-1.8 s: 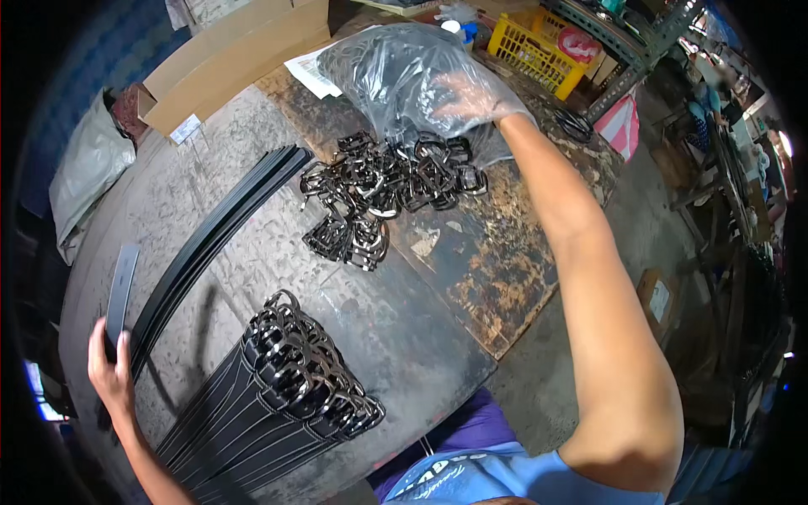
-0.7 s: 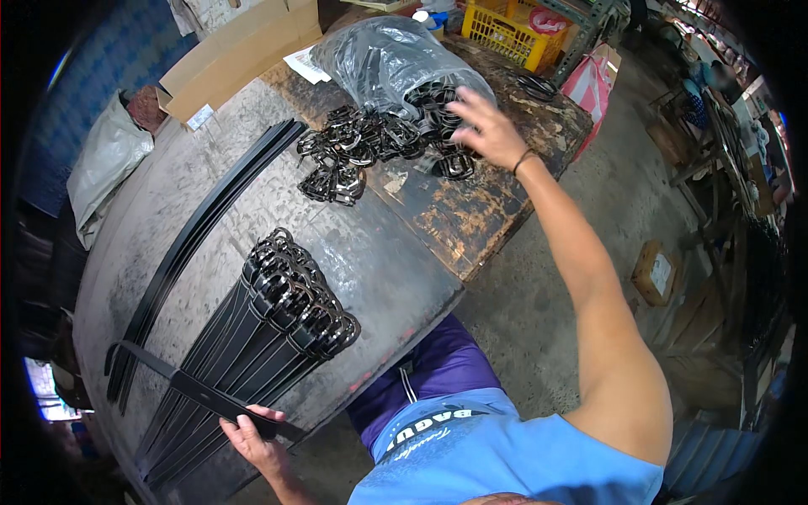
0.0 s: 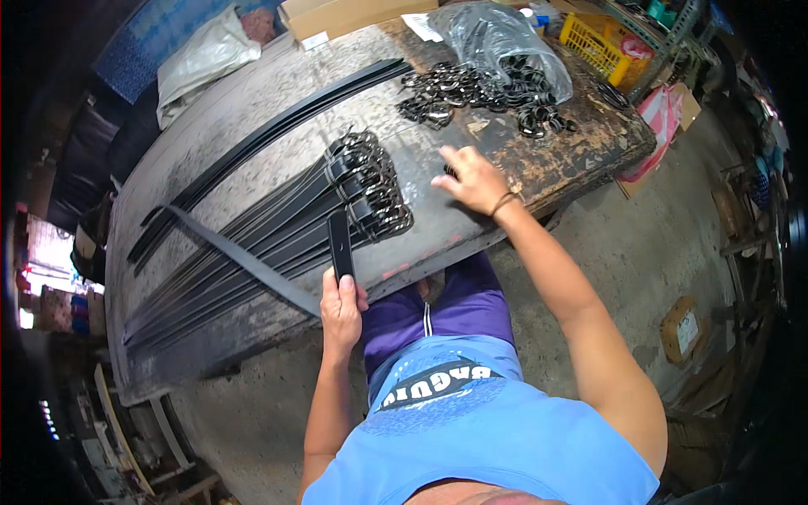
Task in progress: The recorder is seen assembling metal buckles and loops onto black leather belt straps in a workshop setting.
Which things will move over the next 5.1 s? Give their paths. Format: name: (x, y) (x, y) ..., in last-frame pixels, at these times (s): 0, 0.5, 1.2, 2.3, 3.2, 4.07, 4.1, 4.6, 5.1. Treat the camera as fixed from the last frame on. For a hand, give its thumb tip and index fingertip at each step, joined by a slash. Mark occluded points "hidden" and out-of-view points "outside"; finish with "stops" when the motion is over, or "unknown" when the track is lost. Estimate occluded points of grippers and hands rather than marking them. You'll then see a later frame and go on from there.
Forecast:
black leather belt strap: (246, 261) (239, 266) (245, 265) (251, 269) (265, 283) (249, 280) (248, 279) (249, 286) (254, 294)
black belt keeper loop: hidden hidden hidden (555, 143) (425, 226) (362, 271) (362, 271) (355, 292) (364, 312)
left hand: (346, 275)/(350, 268) (343, 287)/(348, 281) (341, 286)/(346, 278) (341, 281)/(346, 275) (390, 287)/(401, 288) (361, 275)/(365, 264) (360, 275)/(364, 263) (359, 292)/(353, 278) (368, 312)/(357, 300)
right hand: (441, 178)/(446, 160) (528, 134)/(539, 125) (540, 156)/(547, 147) (556, 155)/(547, 129) (432, 221)/(417, 219) (384, 263)/(382, 258) (383, 266)/(382, 259) (389, 293)/(376, 277) (386, 319)/(377, 299)

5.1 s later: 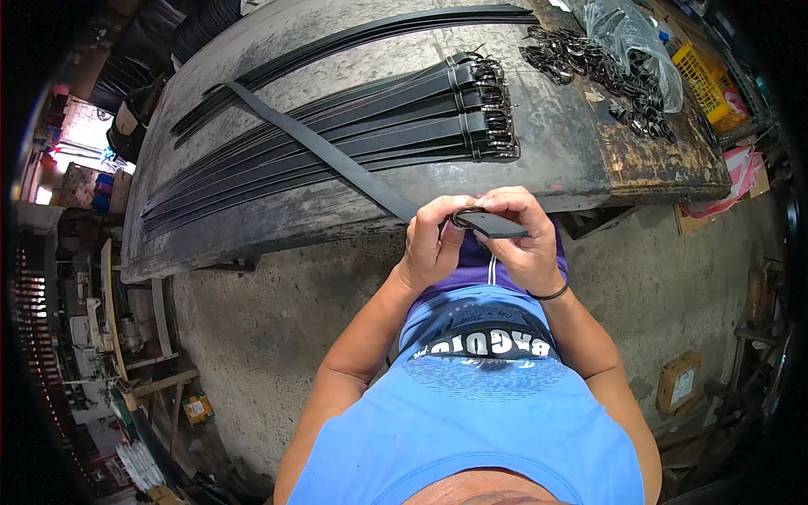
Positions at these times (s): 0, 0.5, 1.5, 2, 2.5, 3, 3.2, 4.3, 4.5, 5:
black leather belt strap: (338, 160) (340, 160) (333, 154) (341, 157) (349, 161) (362, 158) (364, 153) (363, 159) (361, 159) (369, 161)
black belt keeper loop: (462, 218) (462, 226) (471, 161) (490, 177) (487, 197) (449, 188) (448, 179) hidden hidden hidden
metal belt buckle: hidden hidden hidden hidden hidden hidden hidden (504, 161) (492, 174) (515, 180)
left hand: (463, 221)/(458, 203) (465, 227)/(458, 210) (471, 163)/(475, 159) (488, 171)/(493, 173) (485, 199)/(489, 192) (459, 197)/(455, 166) (449, 175)/(445, 161) (468, 182)/(466, 163) (477, 191)/(471, 171) (492, 206)/(495, 195)
right hand: (482, 235)/(486, 207) (490, 235)/(489, 216) (497, 144)/(492, 155) (503, 188)/(508, 178) (497, 208)/(504, 199) (619, 121)/(616, 111) (624, 125)/(628, 124) (511, 173)/(504, 158) (502, 186)/(495, 167) (530, 180)/(519, 167)

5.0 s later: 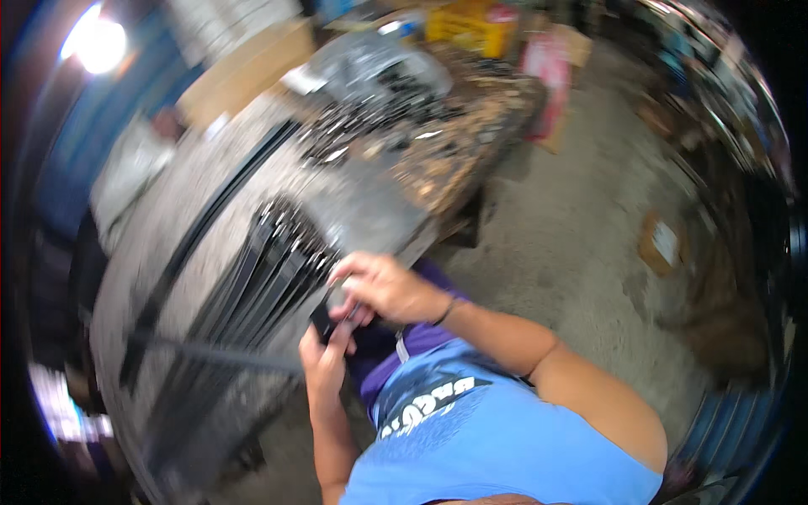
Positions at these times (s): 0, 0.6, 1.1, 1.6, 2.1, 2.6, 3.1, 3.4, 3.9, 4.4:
metal belt buckle: (338, 293) (367, 290) (368, 258) (373, 285) (371, 288) (363, 296) (368, 301) (371, 292) (404, 307) (402, 287)
left hand: (343, 321)/(342, 309) (355, 318)/(357, 313) (351, 320)/(359, 313) (366, 325)/(371, 305) (371, 318)/(373, 311) (370, 324)/(367, 316) (364, 319)/(367, 306) (361, 309)/(356, 304) (396, 331)/(370, 293) (376, 332)/(362, 298)
right hand: (347, 284)/(335, 280) (359, 312)/(368, 293) (357, 274)/(364, 261) (372, 285)/(370, 289) (377, 291)/(378, 277) (362, 283)/(367, 291) (356, 280)/(360, 290) (374, 293)/(376, 283) (385, 314)/(384, 303) (392, 298)/(388, 288)

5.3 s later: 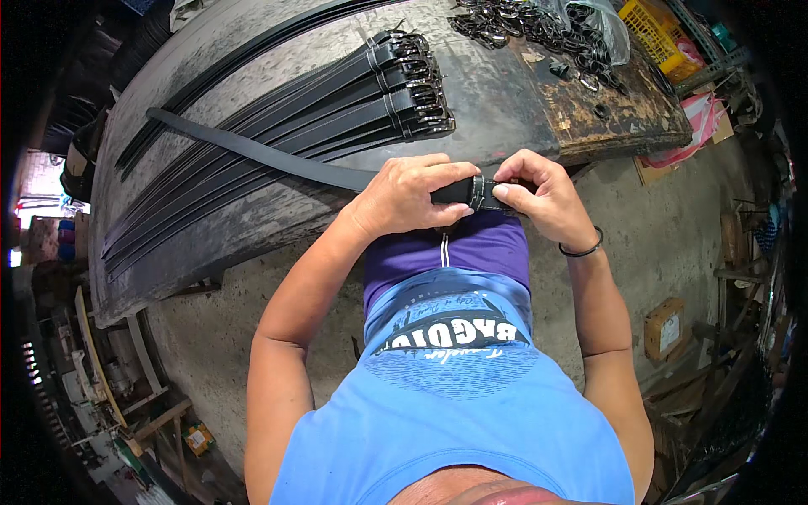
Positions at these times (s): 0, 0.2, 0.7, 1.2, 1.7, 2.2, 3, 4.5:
black leather belt strap: (297, 165) (296, 166) (301, 164) (271, 159) (333, 203) (242, 134) (246, 161) (257, 139)
black belt keeper loop: (477, 192) (475, 196) (481, 194) (459, 150) (436, 109) (414, 74) hidden (589, 84)
metal belt buckle: (520, 191) (517, 192) (519, 192) (547, 199) (495, 123) (444, 66) (414, 69) (612, 75)
left hand: (456, 208)/(473, 170) (458, 212)/(473, 175) (462, 212)/(478, 171) (479, 216)/(461, 192) (208, 260)/(182, 212) (117, 236)/(90, 224) (298, 320)/(279, 318) (241, 138)/(247, 114)
right hand: (500, 193)/(501, 186) (497, 195)/(498, 187) (498, 191)/(498, 185) (533, 205)/(520, 176) (703, 192)/(699, 186) (432, 69)/(435, 61) (411, 65)/(419, 66) (614, 79)/(609, 78)

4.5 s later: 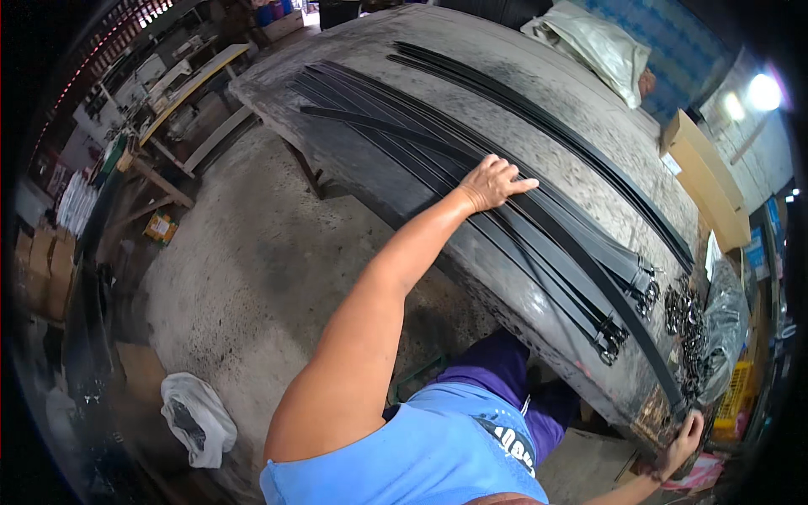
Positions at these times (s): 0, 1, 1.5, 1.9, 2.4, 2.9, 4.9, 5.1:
black leather belt strap: hidden hidden hidden hidden (624, 185) (630, 187) (567, 261) (568, 264)
black belt keeper loop: (679, 407) (619, 293) hidden hidden hidden hidden hidden hidden
metal belt buckle: (693, 414) (639, 308) hidden hidden hidden hidden hidden hidden
black belt keeper loop: (666, 423) (666, 423) (666, 423) (666, 423) (666, 423) (666, 423) (644, 379) (643, 372)
right hand: (692, 417)/(690, 413) (638, 297)/(649, 295) (667, 390)/(669, 391) (666, 424)/(667, 423) (653, 418)/(653, 419) (652, 412)/(657, 413) (639, 385)/(644, 371) (644, 378)/(645, 365)

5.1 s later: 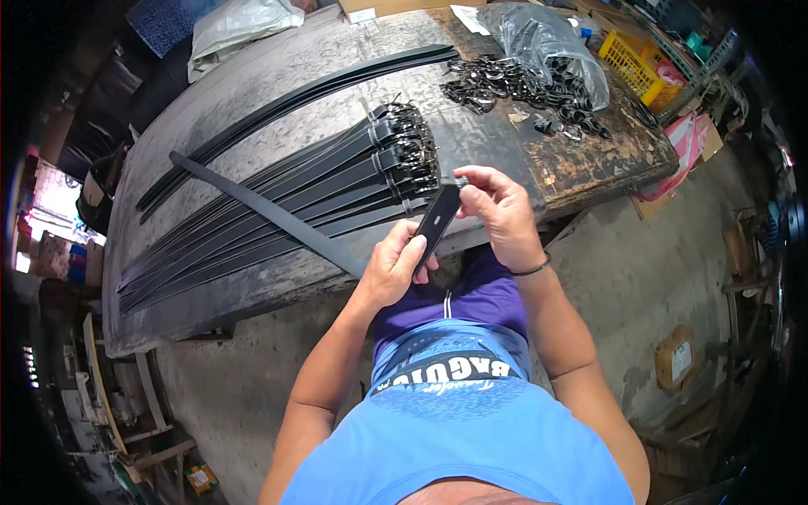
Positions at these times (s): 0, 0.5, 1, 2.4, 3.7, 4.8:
black leather belt strap: (288, 223) (292, 215) (287, 204) (289, 228) (280, 224) (290, 231)
black belt keeper loop: (460, 183) (421, 233) (401, 234) hidden hidden hidden
metal belt buckle: (572, 131) (572, 131) (567, 131) (483, 199) (473, 205) (458, 226)
left hand: (421, 238)/(431, 235) (424, 237)/(425, 215) (403, 234)/(406, 222) (423, 236)/(435, 232) (455, 248)/(464, 229) (450, 246)/(450, 241)
right hand: (466, 187)/(458, 175) (431, 231)/(428, 229) (560, 130)/(579, 133) (472, 197)/(466, 194) (473, 203)/(477, 195) (461, 207)/(461, 211)

